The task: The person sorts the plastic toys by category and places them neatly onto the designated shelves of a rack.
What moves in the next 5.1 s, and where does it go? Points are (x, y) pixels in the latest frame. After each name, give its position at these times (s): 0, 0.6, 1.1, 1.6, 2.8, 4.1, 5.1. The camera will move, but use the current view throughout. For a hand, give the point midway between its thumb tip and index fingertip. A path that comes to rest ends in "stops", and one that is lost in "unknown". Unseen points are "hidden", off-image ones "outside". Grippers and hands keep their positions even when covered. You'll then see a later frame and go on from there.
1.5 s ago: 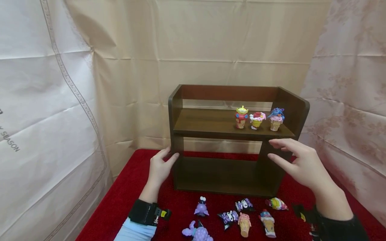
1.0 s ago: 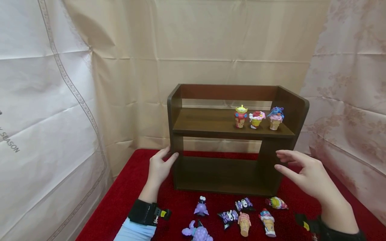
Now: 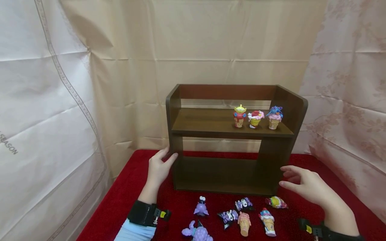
right hand: (280, 177) (284, 184) (281, 192) (278, 197) (276, 201) (277, 205) (278, 205)

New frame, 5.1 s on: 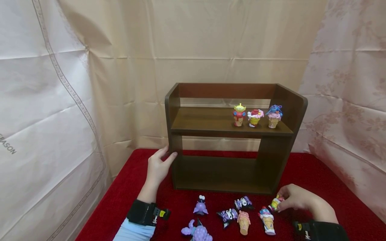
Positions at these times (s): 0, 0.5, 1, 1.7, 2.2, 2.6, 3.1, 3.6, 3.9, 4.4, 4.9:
pink bear sundae toy in yellow cup: (277, 203) (280, 195) (281, 190) (281, 181) (280, 177) (277, 173) (271, 172) (264, 172) (260, 172) (251, 169) (246, 158)
right hand: (278, 204) (280, 195) (281, 189) (281, 181) (279, 176) (277, 173) (271, 172) (264, 171) (258, 171) (250, 167) (245, 158)

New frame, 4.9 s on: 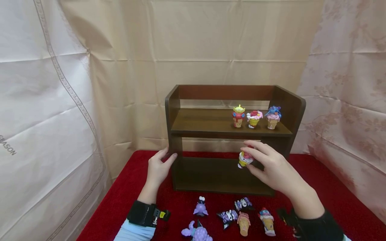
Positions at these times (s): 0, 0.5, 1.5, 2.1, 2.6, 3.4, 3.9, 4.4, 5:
pink bear sundae toy in yellow cup: (245, 159) (242, 146) (235, 122) (228, 116) (226, 116) (221, 118) stops
right hand: (244, 158) (240, 145) (236, 122) (227, 115) (225, 114) (219, 117) (219, 115) stops

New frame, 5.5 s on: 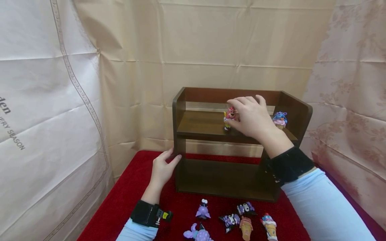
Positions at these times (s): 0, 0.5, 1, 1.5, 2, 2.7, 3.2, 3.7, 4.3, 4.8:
right hand: (228, 113) (242, 111) (254, 120) (257, 139) (258, 158) (263, 175) (265, 186) (265, 195) (264, 207) (262, 214)

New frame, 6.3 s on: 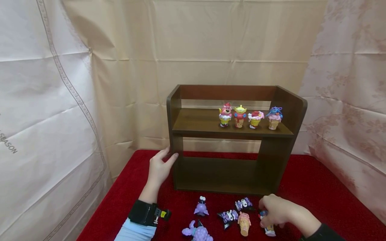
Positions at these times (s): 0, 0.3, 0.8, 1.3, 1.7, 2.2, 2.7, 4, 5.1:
blue and white ice cream cone toy: (267, 222) (267, 222) (267, 222) (264, 211) (260, 197) (255, 184) (250, 174) (243, 152) (236, 132)
right hand: (260, 218) (259, 218) (259, 218) (257, 206) (253, 193) (250, 179) (246, 169) (240, 148) (234, 128)

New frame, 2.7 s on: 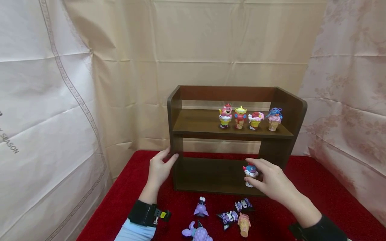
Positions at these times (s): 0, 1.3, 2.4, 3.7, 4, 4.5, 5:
blue and white ice cream cone toy: (250, 175) (243, 153) (236, 133) (212, 114) (209, 114) (206, 117) (205, 118)
right hand: (246, 170) (240, 149) (234, 129) (208, 110) (205, 110) (202, 112) (202, 114)

